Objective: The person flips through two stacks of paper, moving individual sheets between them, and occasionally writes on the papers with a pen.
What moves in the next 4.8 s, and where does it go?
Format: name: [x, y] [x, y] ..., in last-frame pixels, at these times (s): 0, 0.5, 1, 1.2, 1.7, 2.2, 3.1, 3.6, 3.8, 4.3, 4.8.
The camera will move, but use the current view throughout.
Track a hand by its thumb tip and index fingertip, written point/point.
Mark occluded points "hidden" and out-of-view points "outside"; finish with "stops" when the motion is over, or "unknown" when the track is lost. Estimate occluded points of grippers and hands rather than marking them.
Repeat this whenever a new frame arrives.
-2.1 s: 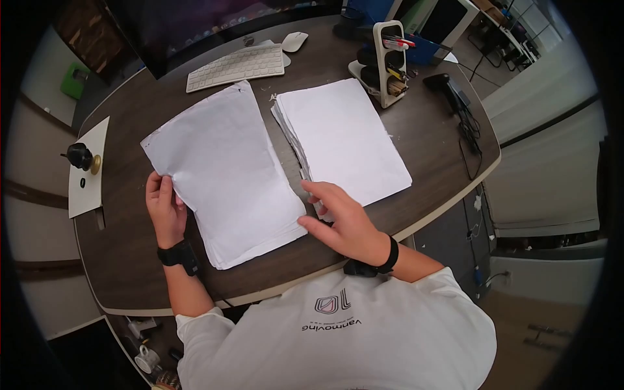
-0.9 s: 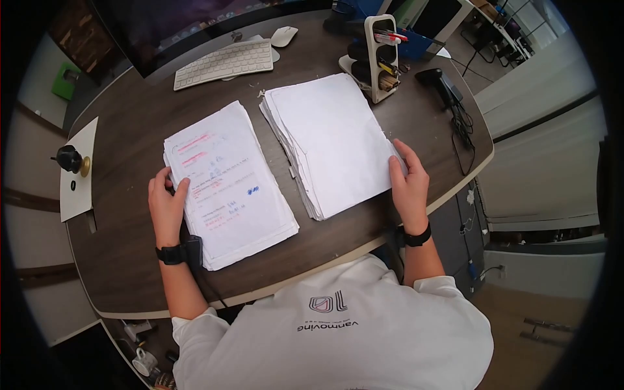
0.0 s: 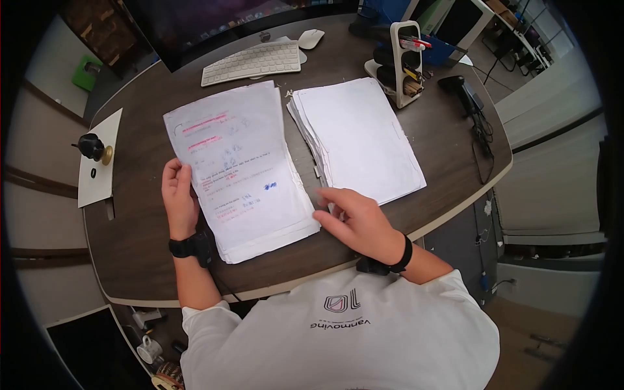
sheet with red and blue notes: [237, 168] [251, 158] [375, 133] [362, 145] [359, 143] [359, 143] hidden hidden hidden hidden hidden
sheet with two handwritten lines: hidden hidden [240, 168] [238, 168] [239, 166] [238, 158] [356, 139] [360, 142] stops
left hand: [185, 166]/[186, 160] [194, 173]/[199, 155] [195, 167]/[198, 159] [197, 168]/[199, 160] [196, 168]/[198, 160] [193, 173]/[193, 153] [198, 169]/[188, 163] [210, 175]/[195, 165] [213, 177]/[196, 163] [208, 173]/[202, 169] [193, 167]/[193, 156]
right hand: [319, 217]/[319, 194] [307, 195]/[314, 197] [421, 146]/[417, 140] [407, 149]/[410, 136] [400, 153]/[407, 138] [303, 213]/[300, 193] [415, 167]/[403, 162] [410, 162]/[404, 157] [409, 160]/[414, 147] [374, 184]/[374, 171] [310, 220]/[312, 200]

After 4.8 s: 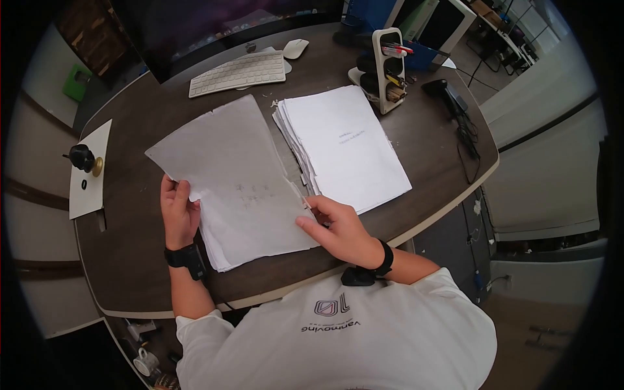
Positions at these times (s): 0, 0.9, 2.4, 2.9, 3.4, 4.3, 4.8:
sheet with small gray scribbles: [239, 185] [340, 152] [335, 150] [335, 150] hidden hidden hidden
blank white sheet: hidden [240, 191] [240, 191] [248, 182] [345, 148] [339, 149] [339, 149]
sheet with small red writing: hidden hidden hidden hidden [242, 191] [237, 189] [222, 177]
left hand: [182, 177]/[182, 166] [198, 184]/[184, 177] [196, 183]/[182, 176] [190, 180]/[186, 180] [199, 184]/[188, 175] [191, 184]/[186, 186] [169, 182]/[168, 170]
right hand: [298, 226]/[300, 207] [389, 150]/[390, 142] [292, 253]/[291, 220] [317, 209]/[314, 197] [406, 172]/[403, 165] [308, 224]/[304, 216] [292, 204]/[293, 178]

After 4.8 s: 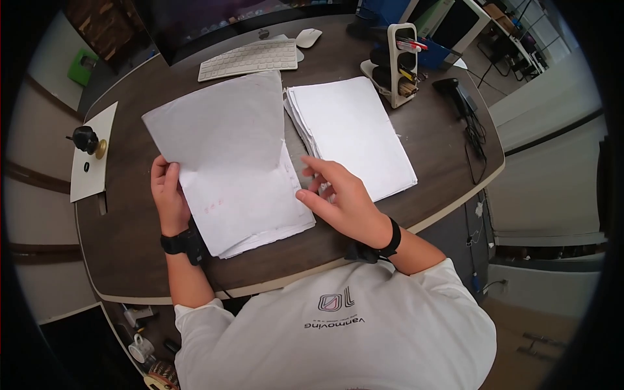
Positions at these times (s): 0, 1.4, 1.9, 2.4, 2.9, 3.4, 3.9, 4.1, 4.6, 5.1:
sheet with small red writing: [229, 161] [351, 141] [351, 141] hidden hidden hidden hidden hidden hidden hidden
sheet with colorful flower drawing: hidden [238, 176] [230, 171] [355, 149] [353, 135] [352, 140] [355, 135] [355, 135] [355, 135] hidden
sheet with handwritten exercises: hidden hidden hidden [248, 177] [248, 177] [245, 177] [241, 174] [233, 161] [282, 173] [358, 136]
left hand: [174, 164]/[174, 153] [199, 168]/[188, 164] [181, 163]/[177, 149] [190, 161]/[185, 158] [208, 171]/[190, 160] [205, 171]/[191, 167] [192, 162]/[189, 159] [180, 163]/[178, 150] [194, 162]/[196, 156] [207, 170]/[191, 161]
right hand: [302, 192]/[303, 165] [380, 130]/[390, 110] [293, 193]/[293, 175] [401, 140]/[394, 133] [391, 131]/[388, 128] [391, 137]/[395, 125] [333, 192]/[332, 174] [305, 193]/[307, 163] [337, 182]/[337, 185] [400, 135]/[393, 135]

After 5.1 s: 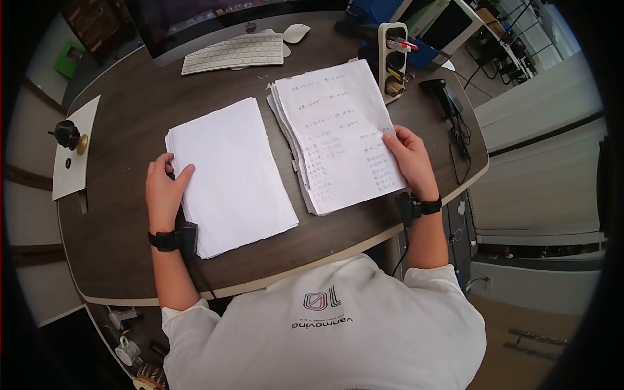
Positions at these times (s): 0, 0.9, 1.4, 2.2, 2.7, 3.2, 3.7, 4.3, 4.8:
blank white sheet: [231, 176] [231, 176] [219, 174] [319, 136] [337, 134] [338, 138] [338, 138] hidden hidden
blank white sheet: hidden hidden hidden [227, 176] [227, 176] [227, 176] [223, 160] [332, 150] [338, 133]
left hand: [188, 167]/[171, 157] [180, 167]/[172, 168] [164, 160]/[162, 156] [169, 156]/[168, 156] [188, 169]/[171, 159] [181, 167]/[172, 167] [164, 157]/[164, 151] [173, 160]/[167, 157] [190, 171]/[172, 166]
right hand: [386, 135]/[379, 134] [387, 138]/[395, 120] [316, 190]/[311, 177] [371, 139]/[366, 125] [383, 131]/[375, 117] [383, 137]/[378, 123] [351, 205]/[346, 182] [384, 157]/[379, 143] [380, 139]/[382, 126]

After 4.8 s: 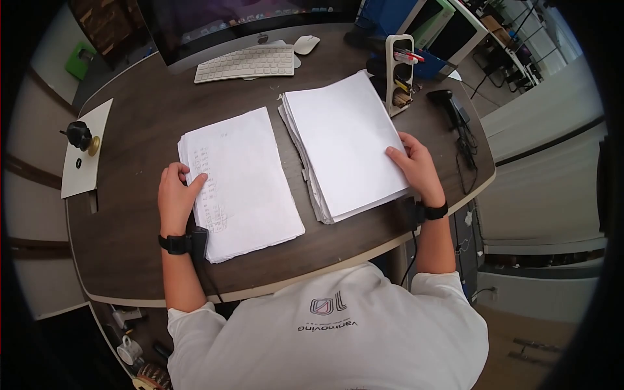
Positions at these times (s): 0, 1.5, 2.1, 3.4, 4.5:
sheet with a column of writing: [243, 183] [229, 170] [357, 147] [344, 151] hidden
sheet with faint blue marks: hidden hidden [241, 183] [239, 184] [346, 153]
left hand: [202, 177]/[185, 171] [165, 167]/[169, 154] [202, 176]/[184, 162] [190, 171]/[184, 173] [189, 167]/[181, 165]
right hand: [388, 150]/[390, 137] [296, 212]/[300, 182] [402, 139]/[402, 141] [383, 159]/[395, 146] [398, 148]/[391, 146]

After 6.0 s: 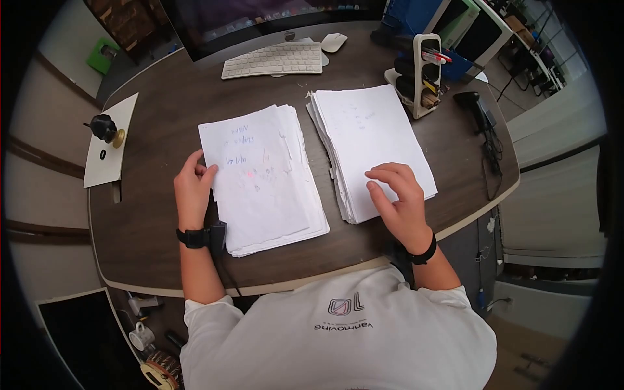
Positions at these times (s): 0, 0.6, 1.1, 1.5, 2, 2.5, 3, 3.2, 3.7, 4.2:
sheet with blue writing and pink spot: [254, 177] [264, 193] [307, 182] [391, 144] [375, 147] [372, 150] [382, 147] [382, 147] hidden hidden
blank white sheet: hidden hidden hidden [267, 180] [267, 180] [262, 177] [253, 164] [266, 165] [361, 146] [371, 149]
left hand: [214, 167]/[205, 157] [204, 165]/[207, 146] [242, 179]/[247, 168] [227, 170]/[209, 160] [229, 172]/[209, 161] [224, 170]/[210, 169] [201, 158]/[202, 150] [209, 162]/[211, 149] [215, 159]/[213, 154] [228, 170]/[211, 159]
right hand: [373, 185]/[372, 174] [320, 229]/[318, 192] [358, 194]/[357, 189] [424, 131]/[422, 131] [413, 126]/[416, 125] [411, 133]/[412, 131] [323, 218]/[327, 188] [327, 221]/[330, 209] [431, 160]/[425, 160] [428, 163]/[433, 152]

